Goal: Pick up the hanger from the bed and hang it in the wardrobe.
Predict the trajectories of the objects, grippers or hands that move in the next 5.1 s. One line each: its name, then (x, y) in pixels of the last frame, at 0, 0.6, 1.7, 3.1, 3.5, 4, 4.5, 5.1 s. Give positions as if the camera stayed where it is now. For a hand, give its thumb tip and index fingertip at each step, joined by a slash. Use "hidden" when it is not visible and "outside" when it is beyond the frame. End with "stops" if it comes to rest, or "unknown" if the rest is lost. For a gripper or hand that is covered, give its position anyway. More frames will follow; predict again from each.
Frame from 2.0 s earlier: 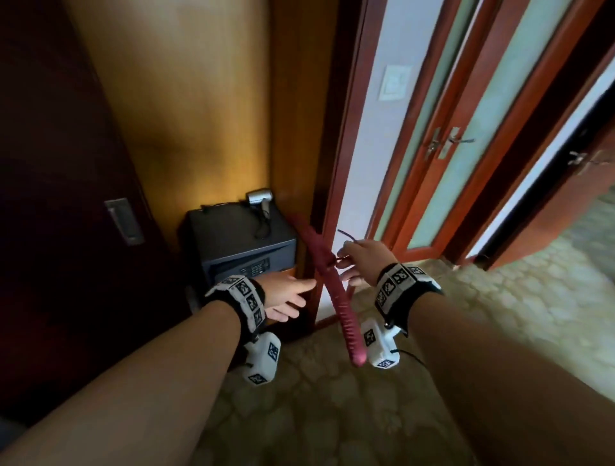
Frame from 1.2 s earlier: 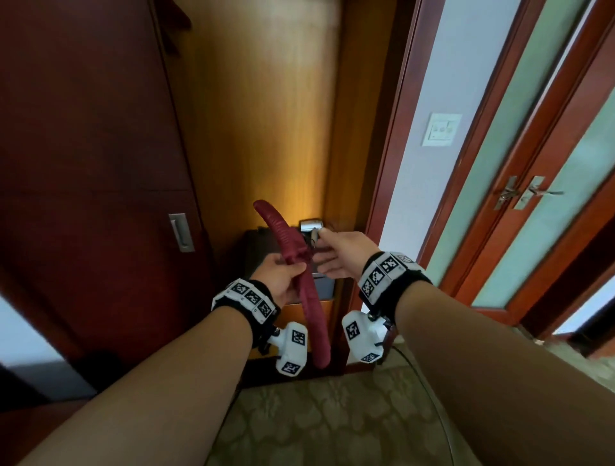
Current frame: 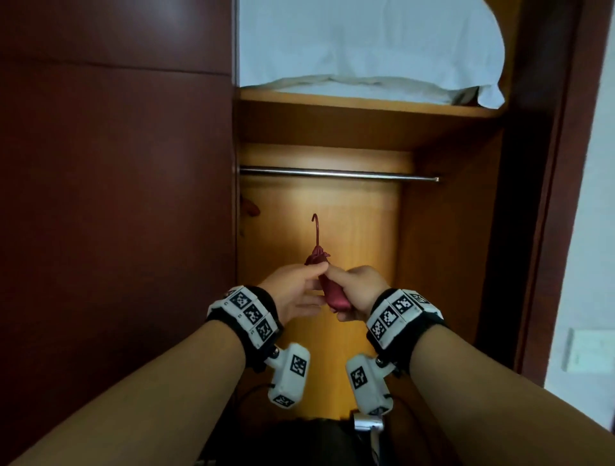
dark red padded hanger: (324, 272) (296, 198) (270, 204) hidden hidden hidden hidden hidden
left hand: (330, 262)/(329, 268) (299, 227)/(294, 210) (276, 234)/(251, 219) outside unknown
right hand: (320, 263)/(328, 289) (287, 200)/(285, 216) (252, 217)/(251, 223) outside unknown

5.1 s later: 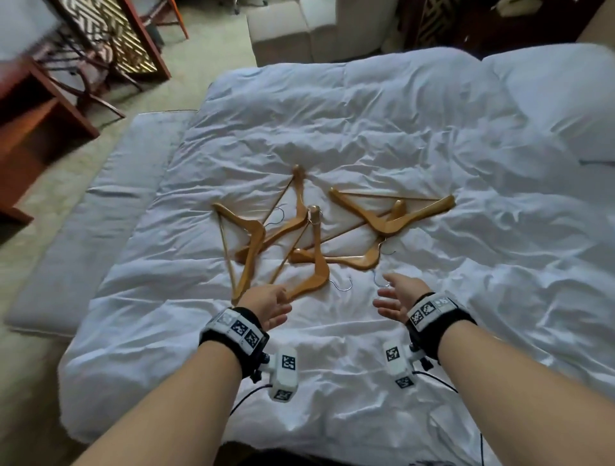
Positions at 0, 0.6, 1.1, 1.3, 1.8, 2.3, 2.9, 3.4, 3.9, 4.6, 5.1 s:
wooden hanger with metal hook: (248, 238) (248, 238) (248, 238) (249, 235) (254, 227) (256, 225) (258, 222) (235, 292) (139, 422) outside hidden
left hand: (283, 296)/(288, 292) (232, 283)/(235, 282) (236, 286)/(237, 290) (245, 285)/(245, 286) (259, 267)/(262, 279) (260, 248)/(265, 263) (246, 264)/(249, 274) (172, 367)/(179, 370) outside outside unknown
right hand: (380, 274)/(381, 282) (318, 255)/(318, 262) (298, 273)/(304, 279) (301, 279)/(305, 286) (309, 279)/(313, 289) (319, 292)/(320, 300) (297, 264)/(299, 273) (271, 263)/(271, 285) (207, 351)/(219, 361) outside unknown

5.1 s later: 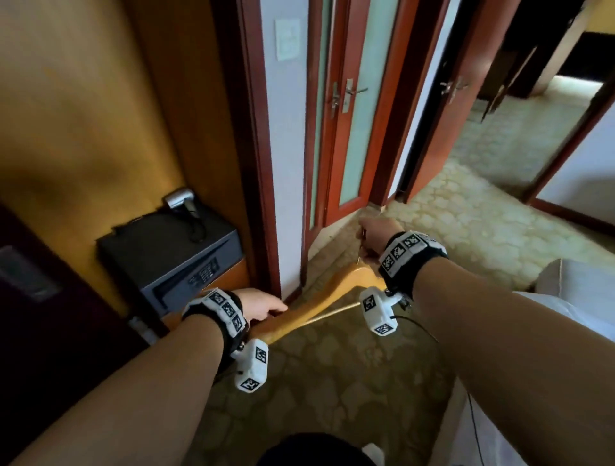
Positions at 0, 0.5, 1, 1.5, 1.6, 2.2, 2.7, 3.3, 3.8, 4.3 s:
wooden hanger with metal hook: (338, 288) (242, 230) (225, 104) outside outside outside outside outside outside outside
left hand: (289, 306)/(274, 312) (262, 223)/(249, 223) (223, 136)/(210, 122) (125, 28)/(94, 24) outside outside outside outside outside outside
right hand: (360, 222)/(359, 235) (239, 164)/(249, 179) (186, 58)/(196, 75) outside outside outside outside outside outside outside

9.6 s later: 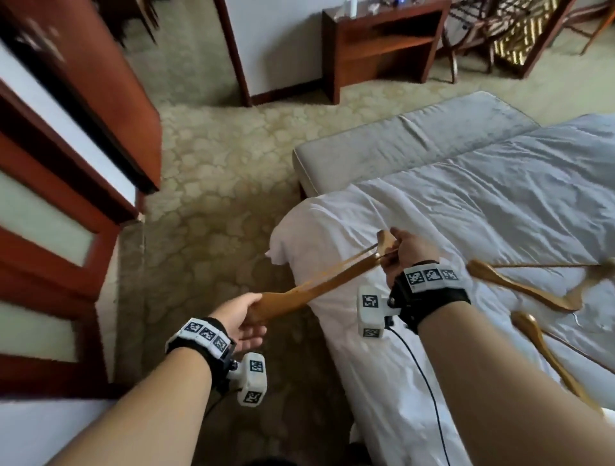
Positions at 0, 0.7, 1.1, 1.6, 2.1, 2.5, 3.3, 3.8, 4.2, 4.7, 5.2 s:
wooden hanger with metal hook: (336, 277) outside outside outside hidden hidden hidden hidden hidden hidden hidden
left hand: (261, 297)/(260, 311) outside outside outside unknown
right hand: (389, 231)/(387, 234) outside outside outside unknown

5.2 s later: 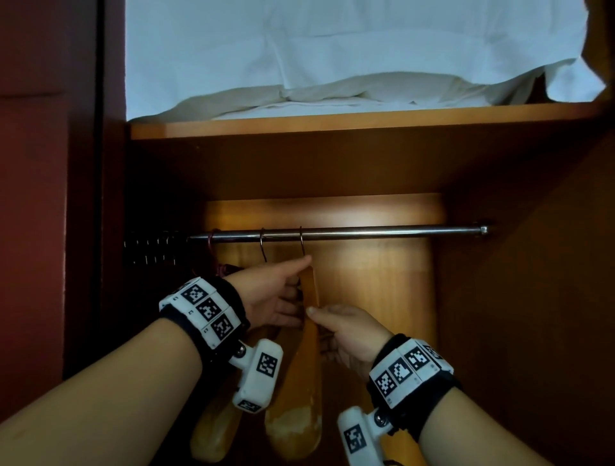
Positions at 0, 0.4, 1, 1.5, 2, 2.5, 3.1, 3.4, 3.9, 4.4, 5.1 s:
wooden hanger with metal hook: (306, 331) (304, 338) (301, 352) (301, 352) hidden hidden hidden hidden hidden hidden hidden
left hand: (315, 259)/(299, 280) (299, 267)/(297, 292) (353, 396)/(376, 420) unknown
right hand: (305, 309)/(303, 323) (313, 336)/(309, 344) outside unknown

